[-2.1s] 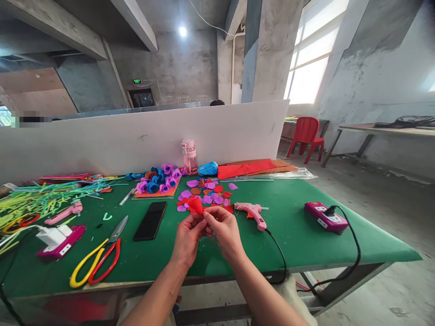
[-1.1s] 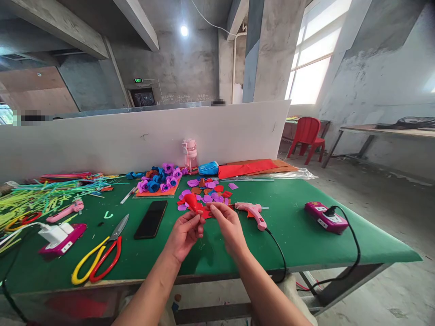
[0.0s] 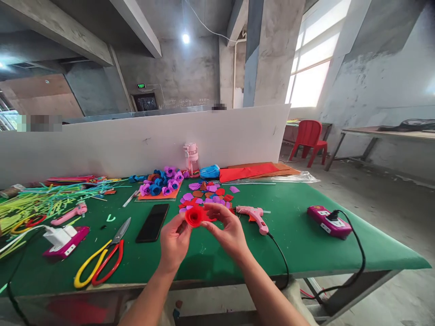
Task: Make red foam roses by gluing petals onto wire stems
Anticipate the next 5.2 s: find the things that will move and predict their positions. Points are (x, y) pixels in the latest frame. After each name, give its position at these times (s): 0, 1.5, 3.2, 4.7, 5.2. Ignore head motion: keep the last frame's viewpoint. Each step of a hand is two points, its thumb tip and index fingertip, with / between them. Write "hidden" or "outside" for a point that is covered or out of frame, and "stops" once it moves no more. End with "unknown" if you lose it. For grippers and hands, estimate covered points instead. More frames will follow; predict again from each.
red foam rose on wire stem: (194, 216) (178, 200) (203, 193) (206, 197) (220, 211)
red foam petal: hidden hidden (199, 212) (210, 224) (212, 239)
left hand: (199, 222)/(197, 216) (189, 214)/(190, 212) (192, 209)/(192, 208) (214, 225)/(205, 226) (214, 234)/(206, 236)
right hand: (202, 222)/(204, 206) (194, 229)/(195, 238) (194, 238)/(190, 244) (212, 228)/(218, 232) (262, 214)/(265, 220)

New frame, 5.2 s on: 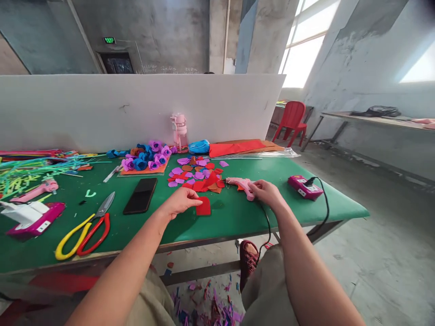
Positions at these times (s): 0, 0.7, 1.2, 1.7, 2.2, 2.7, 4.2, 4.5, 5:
red foam rose on wire stem: (211, 180) (202, 177) (199, 184) stops
pink hot glue gun: (243, 185) (241, 172) (229, 186) (211, 197) (209, 199) (208, 198) (210, 198) stops
red foam petal: (203, 206) (196, 205) stops
left hand: (205, 202)/(197, 204) (197, 202)/(191, 200) (194, 203)/(188, 202) stops
right hand: (250, 183)/(252, 188) (245, 181)/(247, 181) (229, 195)/(234, 200) (213, 206)/(217, 211) (212, 208)/(217, 212) (211, 208)/(219, 212) (212, 206)/(219, 211) (213, 206)/(220, 211) (216, 205)/(221, 210)

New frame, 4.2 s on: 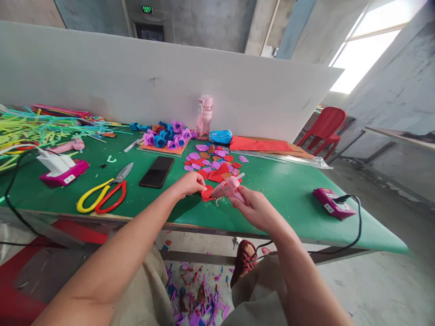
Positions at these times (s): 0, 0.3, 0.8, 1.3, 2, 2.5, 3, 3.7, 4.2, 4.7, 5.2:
red foam rose on wire stem: (220, 174) (220, 174) (220, 173) (220, 174) (220, 174) (221, 174) (221, 174) (221, 174) (221, 175) (220, 173) (223, 159)
pink hot glue gun: (230, 188) (230, 188) (233, 188) (234, 187) (231, 188) (233, 188) (226, 190) (234, 186) (231, 189) (254, 185) (263, 184)
red foam petal: (207, 194) (207, 194) (208, 193) (208, 193) (208, 194) (208, 193) (207, 193) (208, 193) (207, 194) (209, 192) (216, 186)
left hand: (208, 190)/(204, 189) (207, 190)/(204, 188) (209, 190)/(204, 189) (208, 191)/(204, 189) (209, 190)/(204, 189) (207, 190)/(204, 189) (209, 190)/(204, 190) (207, 190)/(204, 189) (209, 191)/(204, 190) (211, 189)/(205, 187) (217, 185)/(210, 183)
right hand: (231, 197)/(237, 204) (232, 197)/(238, 204) (235, 197)/(238, 203) (236, 197)/(239, 203) (233, 197)/(237, 204) (236, 196)/(239, 203) (228, 199)/(234, 206) (236, 197)/(238, 203) (231, 197)/(236, 205) (255, 190)/(252, 192) (267, 189)/(264, 193)

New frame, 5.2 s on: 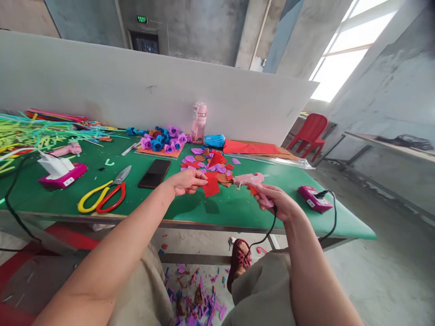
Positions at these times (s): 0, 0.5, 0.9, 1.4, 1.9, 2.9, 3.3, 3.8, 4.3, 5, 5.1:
red foam rose on wire stem: (217, 160) (209, 146) (219, 167) (227, 178) (216, 163) (233, 175) (243, 179) (249, 183) stops
pink hot glue gun: (253, 183) (258, 193) (281, 207) stops
red foam petal: (211, 185) (209, 188) (213, 203) (218, 210) (235, 190) (244, 185) (254, 191) stops
left hand: (212, 183)/(206, 182) (211, 183)/(205, 179) (217, 199)/(208, 196) (218, 204)/(211, 203) (210, 184)/(209, 187) (231, 204)/(231, 202) (240, 207)/(237, 204) (246, 209)/(241, 206) (245, 208)/(240, 206) stops
right hand: (256, 186)/(254, 190) (258, 187)/(265, 197) (232, 187)/(222, 199) (221, 202)/(220, 209) (243, 188)/(237, 189) (255, 183)/(245, 189) (260, 184)/(252, 195) (263, 184)/(253, 193) (265, 185)/(254, 195) (264, 185)/(252, 187) (264, 185)/(251, 186)

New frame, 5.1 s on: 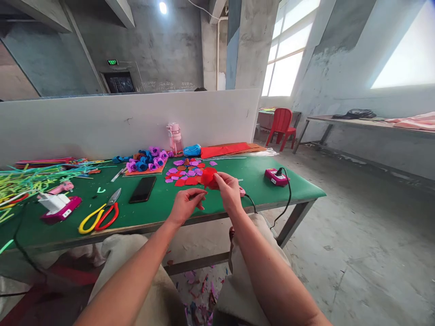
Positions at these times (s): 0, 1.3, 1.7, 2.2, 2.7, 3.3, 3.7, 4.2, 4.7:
red foam rose on wire stem: (208, 177) (205, 175) (205, 176) (207, 177) (207, 177) (201, 173) (201, 174) (194, 178) (192, 180)
red foam petal: (212, 179) (209, 178) (209, 178) (210, 178) (210, 179) (204, 175) (204, 174) (197, 179) (195, 181)
left hand: (206, 194)/(208, 194) (203, 192)/(205, 193) (203, 192)/(205, 193) (204, 193)/(206, 194) (204, 193)/(207, 194) (203, 190)/(205, 190) (204, 190)/(205, 190) (190, 184)/(192, 180) (189, 185)/(189, 179)
right hand: (215, 174)/(209, 177) (212, 173)/(208, 176) (213, 174)/(208, 175) (214, 174)/(208, 175) (215, 173)/(208, 177) (203, 185)/(199, 175) (200, 184)/(198, 175) (197, 189)/(196, 182) (195, 191)/(195, 184)

